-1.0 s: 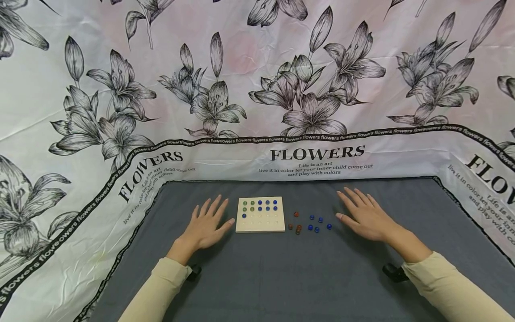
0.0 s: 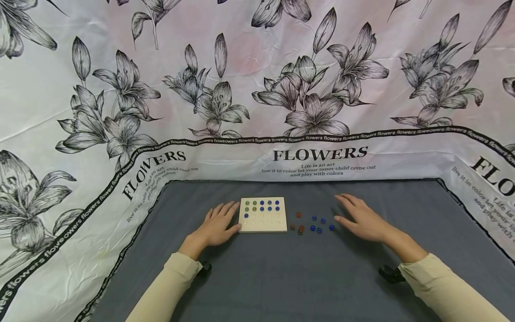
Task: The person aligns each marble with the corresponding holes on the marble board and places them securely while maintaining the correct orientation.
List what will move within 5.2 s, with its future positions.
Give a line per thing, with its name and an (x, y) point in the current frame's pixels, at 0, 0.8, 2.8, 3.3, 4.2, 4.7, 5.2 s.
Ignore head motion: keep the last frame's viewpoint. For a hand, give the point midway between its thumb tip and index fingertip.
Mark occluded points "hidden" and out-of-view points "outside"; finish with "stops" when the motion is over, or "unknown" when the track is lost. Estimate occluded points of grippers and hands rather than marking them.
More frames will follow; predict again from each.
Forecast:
blue glass marble: (332, 228) (332, 228) (317, 223) (303, 222) (276, 216) (260, 217) (250, 220)
right hand: (337, 206) (332, 217) (319, 225) (306, 224) (278, 218) (263, 218) (253, 221)

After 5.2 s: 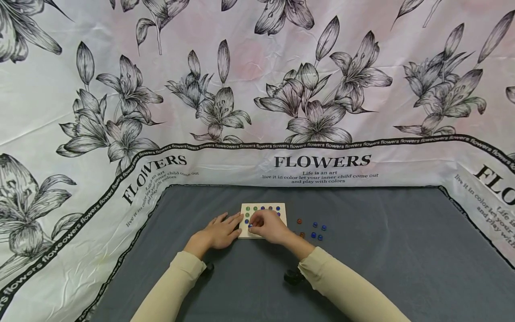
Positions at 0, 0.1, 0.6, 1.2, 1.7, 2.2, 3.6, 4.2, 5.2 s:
right hand: (253, 226) (252, 226) (250, 226) (250, 227) (253, 231) (265, 236) (324, 219) (327, 221) (326, 229)

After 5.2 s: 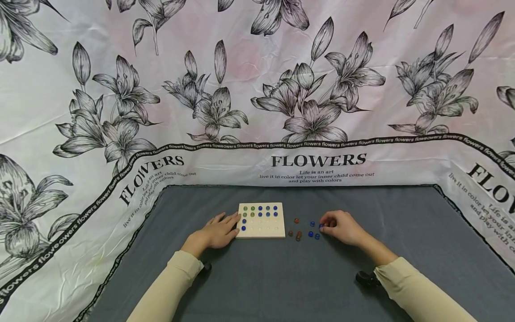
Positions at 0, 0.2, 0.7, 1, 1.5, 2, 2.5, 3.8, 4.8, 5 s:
blue glass marble: (321, 225) (322, 227) (322, 226) (319, 223) (312, 221) (302, 219) (293, 219) (269, 218) (254, 217) (253, 217)
right hand: (323, 226) (324, 227) (323, 226) (320, 224) (313, 223) (303, 221) (295, 221) (271, 219) (257, 218) (257, 218)

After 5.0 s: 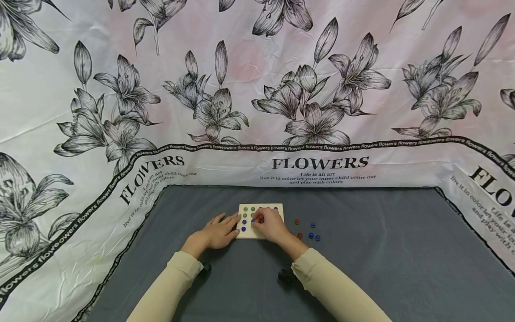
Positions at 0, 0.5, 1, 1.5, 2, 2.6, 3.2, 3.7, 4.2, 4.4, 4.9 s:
right hand: (256, 221) (256, 221) (257, 222) (264, 225) (273, 227) (290, 228) (311, 228) (320, 229) (319, 236) (318, 237) (318, 240)

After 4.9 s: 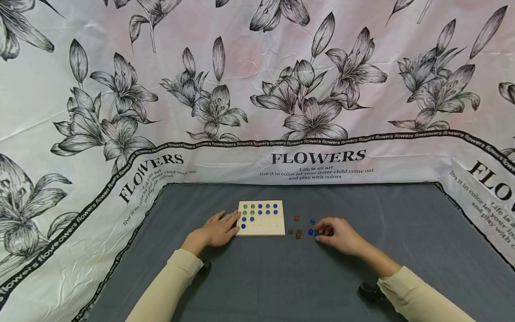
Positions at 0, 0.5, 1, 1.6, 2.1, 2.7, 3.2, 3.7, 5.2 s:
blue glass marble: (317, 233) (318, 235) (316, 233) (309, 228) (297, 224) (287, 222) (281, 221) (270, 222) (252, 225)
right hand: (318, 234) (319, 236) (318, 235) (311, 230) (300, 226) (290, 224) (283, 223) (272, 223) (254, 226)

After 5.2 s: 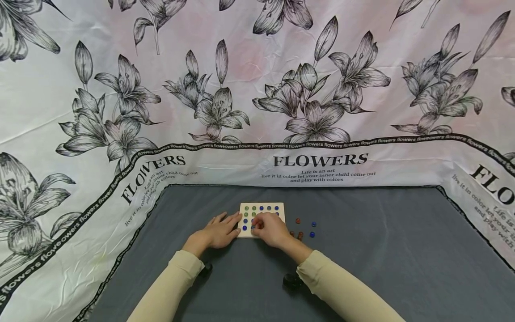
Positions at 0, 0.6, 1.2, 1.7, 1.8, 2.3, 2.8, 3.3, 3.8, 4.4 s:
right hand: (256, 228) (259, 227) (278, 228) (299, 222) (303, 221) (316, 217) (318, 219) (316, 220) stops

